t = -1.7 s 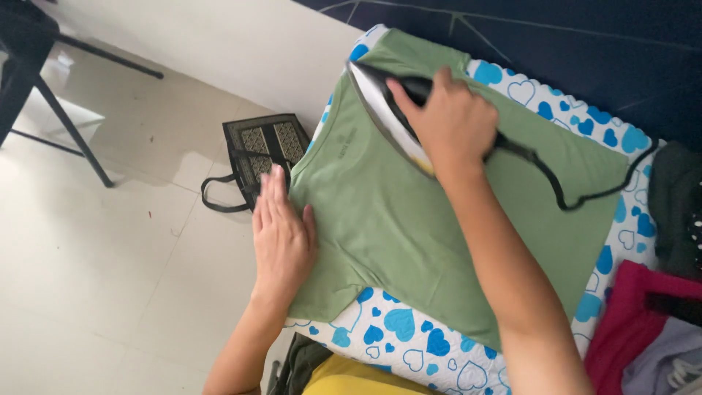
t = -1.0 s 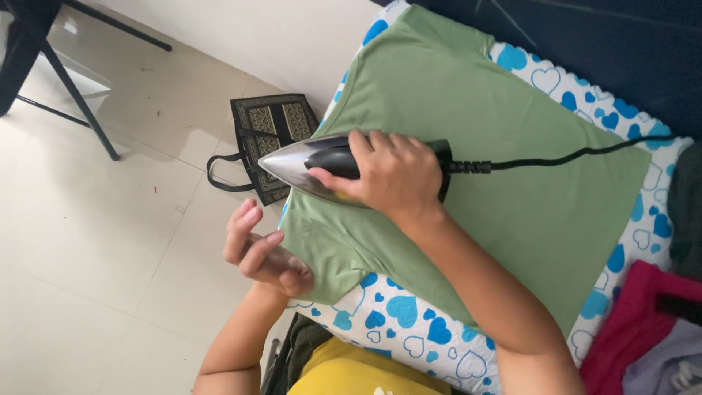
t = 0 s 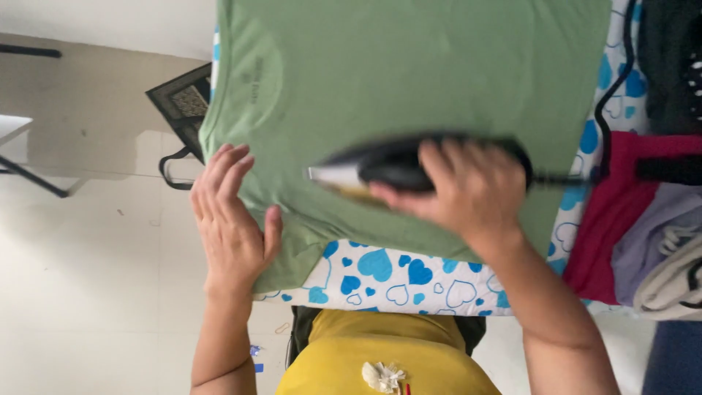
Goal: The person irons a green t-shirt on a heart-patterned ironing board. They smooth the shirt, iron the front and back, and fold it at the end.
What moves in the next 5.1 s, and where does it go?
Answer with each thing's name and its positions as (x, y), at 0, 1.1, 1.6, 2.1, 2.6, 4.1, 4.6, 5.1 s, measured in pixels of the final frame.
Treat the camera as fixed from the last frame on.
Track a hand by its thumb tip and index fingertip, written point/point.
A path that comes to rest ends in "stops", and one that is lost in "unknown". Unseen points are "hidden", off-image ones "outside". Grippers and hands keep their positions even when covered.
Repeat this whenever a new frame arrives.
black and silver clothes iron: (419, 170) (484, 207) (500, 148) (554, 76) (412, 119) (489, 111) (450, 203) (325, 155)
left hand: (270, 209)/(249, 166) (337, 179)/(310, 118) (353, 136)/(327, 64) (329, 139)/(291, 69) (284, 193)/(220, 147) (278, 183)/(226, 136) (209, 186)/(160, 145) (202, 179)/(134, 134)
right hand: (368, 185)/(434, 160) (459, 209)/(514, 209) (493, 137)/(541, 150) (553, 51)/(602, 73) (379, 114)/(436, 108) (475, 95)/(530, 95) (429, 216)/(476, 198) (289, 177)/(335, 143)

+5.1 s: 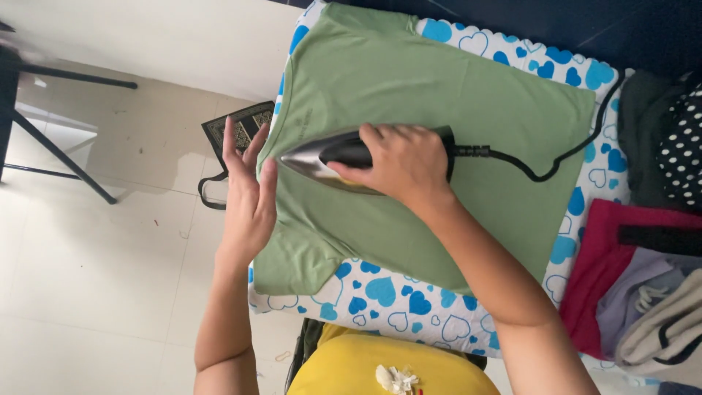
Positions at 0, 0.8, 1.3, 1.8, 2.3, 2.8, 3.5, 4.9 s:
black and silver clothes iron: (367, 159) (508, 216) (523, 188) (510, 204) (548, 129) (427, 118) (371, 71) (512, 196)
left hand: (269, 163)/(226, 123) (333, 157)/(314, 110) (333, 157)/(315, 110) (331, 152)/(313, 105) (328, 154)/(310, 108) (320, 162)/(289, 116) (255, 174)/(256, 149) (375, 156)/(368, 104)
right hand: (335, 174)/(376, 150) (492, 221)/(542, 220) (508, 177)/(559, 182) (503, 192)/(553, 204) (548, 100)/(592, 128) (395, 123)/(447, 110) (340, 49)/(395, 51) (493, 195)/(549, 198)

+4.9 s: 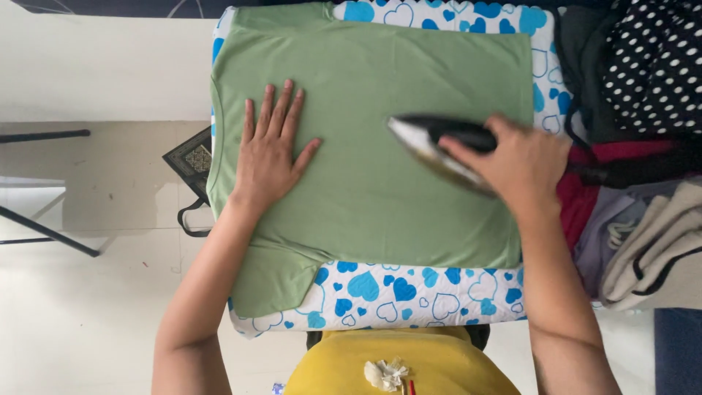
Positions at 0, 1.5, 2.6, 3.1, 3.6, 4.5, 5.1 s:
black and silver clothes iron: (461, 150) (486, 93) (374, 59) (436, 160) (455, 168) (446, 247) (515, 132)
left hand: (322, 142)/(302, 92) (307, 135)/(291, 87) (279, 135)/(248, 84) (291, 125)/(253, 84) (288, 119)/(262, 78) (319, 110)/(303, 63) (336, 114)/(311, 68)
right hand: (443, 153)/(495, 143) (484, 73)/(528, 72) (340, 54)/(386, 26) (414, 174)/(464, 154) (437, 169)/(488, 162) (421, 255)/(459, 239) (520, 104)/(550, 100)

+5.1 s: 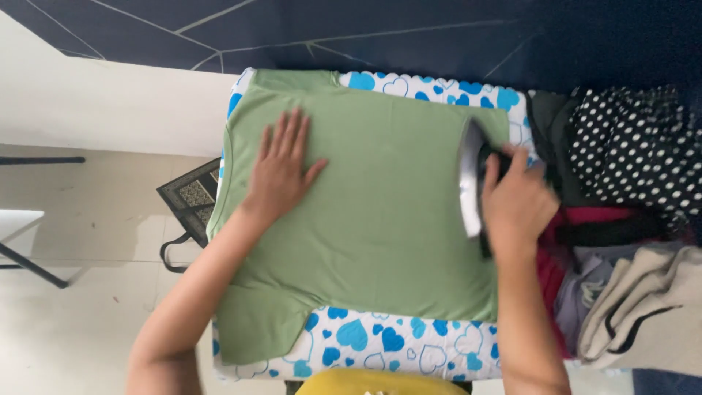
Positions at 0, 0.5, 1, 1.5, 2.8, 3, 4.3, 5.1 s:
black and silver clothes iron: (485, 184) (387, 154) (314, 128) (335, 252) (439, 282) (448, 243) (573, 80) (578, 96)
left hand: (325, 159)/(306, 118) (256, 240)/(204, 206) (233, 239)/(211, 216) (184, 299)/(150, 292) (301, 215)/(294, 176) (304, 215)/(295, 178) (304, 211)/(296, 171) (297, 232)/(290, 196)
right hand: (488, 160)/(513, 158) (353, 164)/(391, 138) (262, 131)/(299, 105) (284, 276)/(312, 244) (414, 294)/(442, 275) (432, 244)/(464, 230) (614, 96)/(607, 94) (600, 117)/(617, 113)

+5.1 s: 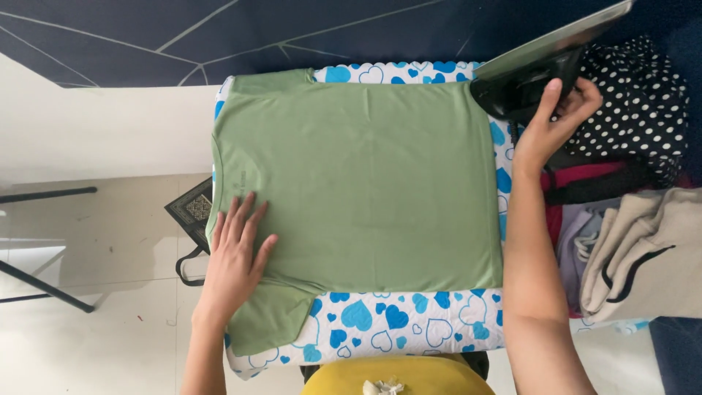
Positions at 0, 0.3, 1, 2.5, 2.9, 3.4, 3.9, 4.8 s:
black and silver clothes iron: (543, 71) (508, 86) stops
green t-shirt: (351, 192) (351, 192) (344, 194) (336, 157) (334, 164) (331, 164) (334, 177) (325, 177)
left hand: (274, 240)/(265, 205) (276, 299)/(264, 279) (256, 329)/(253, 322) (209, 202)/(208, 196) (209, 241)/(197, 220) (208, 251)/(194, 235) (210, 269)/(194, 249) (420, 283)/(429, 234)
right hand: (558, 90)/(574, 84) (584, 98)/(592, 85) (456, 309)/(455, 290) (462, 199)/(486, 184) (471, 222)/(500, 202) (470, 229)/(496, 219) (482, 238)/(501, 233) (475, 210)/(498, 196)

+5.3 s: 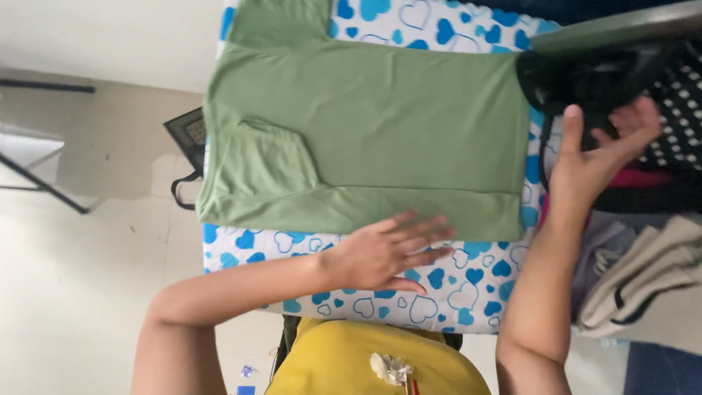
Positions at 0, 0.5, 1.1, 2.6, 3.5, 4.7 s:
black and silver clothes iron: (598, 60) (558, 120) (370, 244) (501, 203) (654, 50) (673, 41)
left hand: (423, 291)/(448, 247) (230, 195)/(207, 202) (240, 194)/(221, 200) (233, 185)/(214, 192) (270, 194)/(266, 188) (465, 187)/(474, 173)
right hand: (577, 110)/(643, 106) (528, 134)/(563, 149) (345, 243)/(373, 238) (472, 178)/(513, 187) (648, 89)/(677, 81) (643, 77)/(671, 72)

